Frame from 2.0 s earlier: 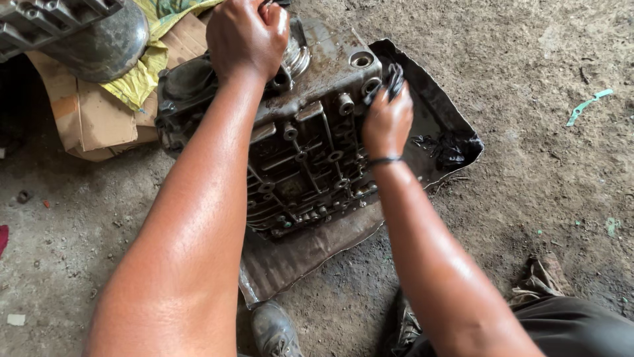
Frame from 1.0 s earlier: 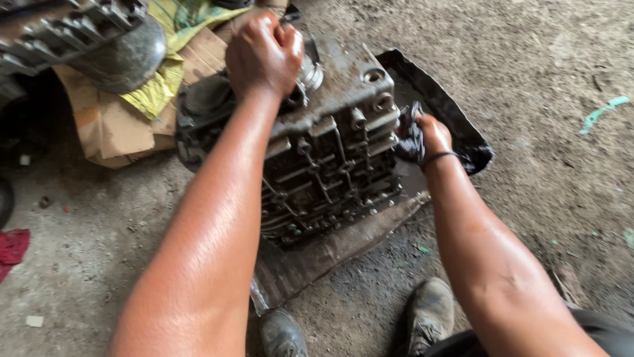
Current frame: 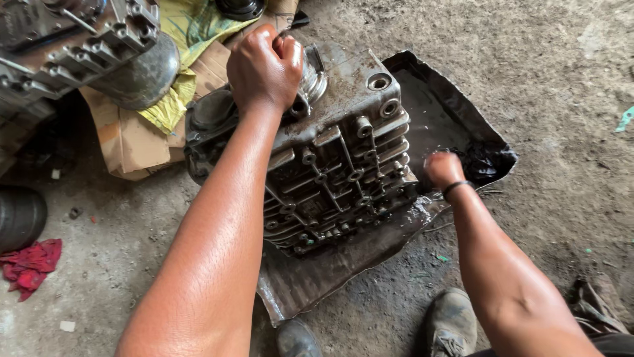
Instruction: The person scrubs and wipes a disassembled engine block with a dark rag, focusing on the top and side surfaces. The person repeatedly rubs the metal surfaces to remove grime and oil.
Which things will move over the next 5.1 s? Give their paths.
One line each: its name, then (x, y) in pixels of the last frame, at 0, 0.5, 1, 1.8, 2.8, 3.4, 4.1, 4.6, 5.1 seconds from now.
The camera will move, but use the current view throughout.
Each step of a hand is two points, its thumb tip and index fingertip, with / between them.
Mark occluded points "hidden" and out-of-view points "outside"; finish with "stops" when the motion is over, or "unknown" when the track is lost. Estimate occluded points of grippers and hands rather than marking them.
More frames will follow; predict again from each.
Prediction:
dark oily rag: (430, 169) (400, 112) (362, 105) (370, 109) (381, 105) (378, 107) (375, 109) (377, 110) (374, 121)
left hand: (283, 41)/(279, 65) (281, 37)/(274, 61) (278, 36)/(274, 62) (281, 36)/(274, 50) (282, 35)/(275, 56) (284, 35)/(278, 58) (281, 29)/(276, 51) (287, 27)/(277, 44) (283, 33)/(275, 50)
right hand: (423, 163)/(423, 166) (387, 112)/(398, 112) (371, 120)/(366, 103) (368, 123)/(365, 106) (369, 130)/(367, 114) (369, 112)/(372, 104) (367, 112)/(378, 112) (368, 116)/(377, 113) (372, 111)/(375, 111)

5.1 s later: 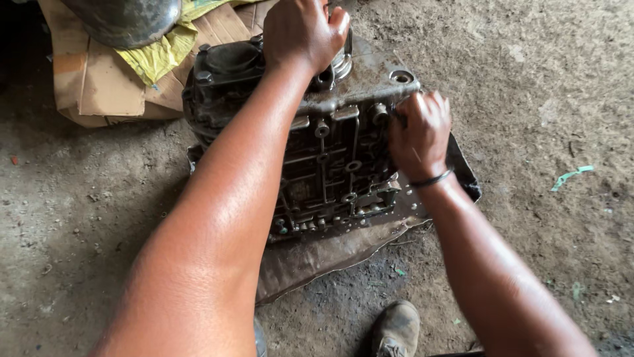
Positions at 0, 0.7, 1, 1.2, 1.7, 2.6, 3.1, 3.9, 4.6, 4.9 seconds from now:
dark oily rag: (398, 115) (406, 97) (399, 112) (401, 107) (418, 111) (420, 114) (396, 120) (428, 115) (425, 97) (428, 96)
left hand: (336, 4)/(323, 18) (333, 8)/(319, 22) (331, 10)/(319, 24) (332, 9)/(320, 25) (330, 10)/(318, 30) (329, 8)/(316, 28) (329, 9)/(316, 30) (330, 10)/(317, 30) (332, 10)/(317, 28) (327, 12)/(313, 33)
right hand: (398, 105)/(403, 106) (391, 98)/(406, 101) (393, 108)/(405, 108) (391, 111)/(405, 110) (402, 110)/(418, 110) (400, 132)/(409, 116) (405, 119)/(408, 114) (421, 113)/(426, 110) (417, 91)/(424, 95) (421, 90)/(423, 96)

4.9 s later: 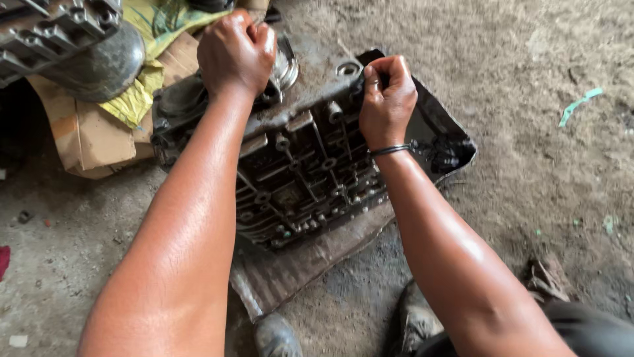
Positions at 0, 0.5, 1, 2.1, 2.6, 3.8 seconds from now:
dark oily rag: (381, 81) (365, 103) (371, 95) (364, 94) (358, 82) (357, 103)
right hand: (372, 78)/(377, 83) (374, 79)/(372, 86) (365, 97)/(374, 76) (359, 105)/(367, 82) stops

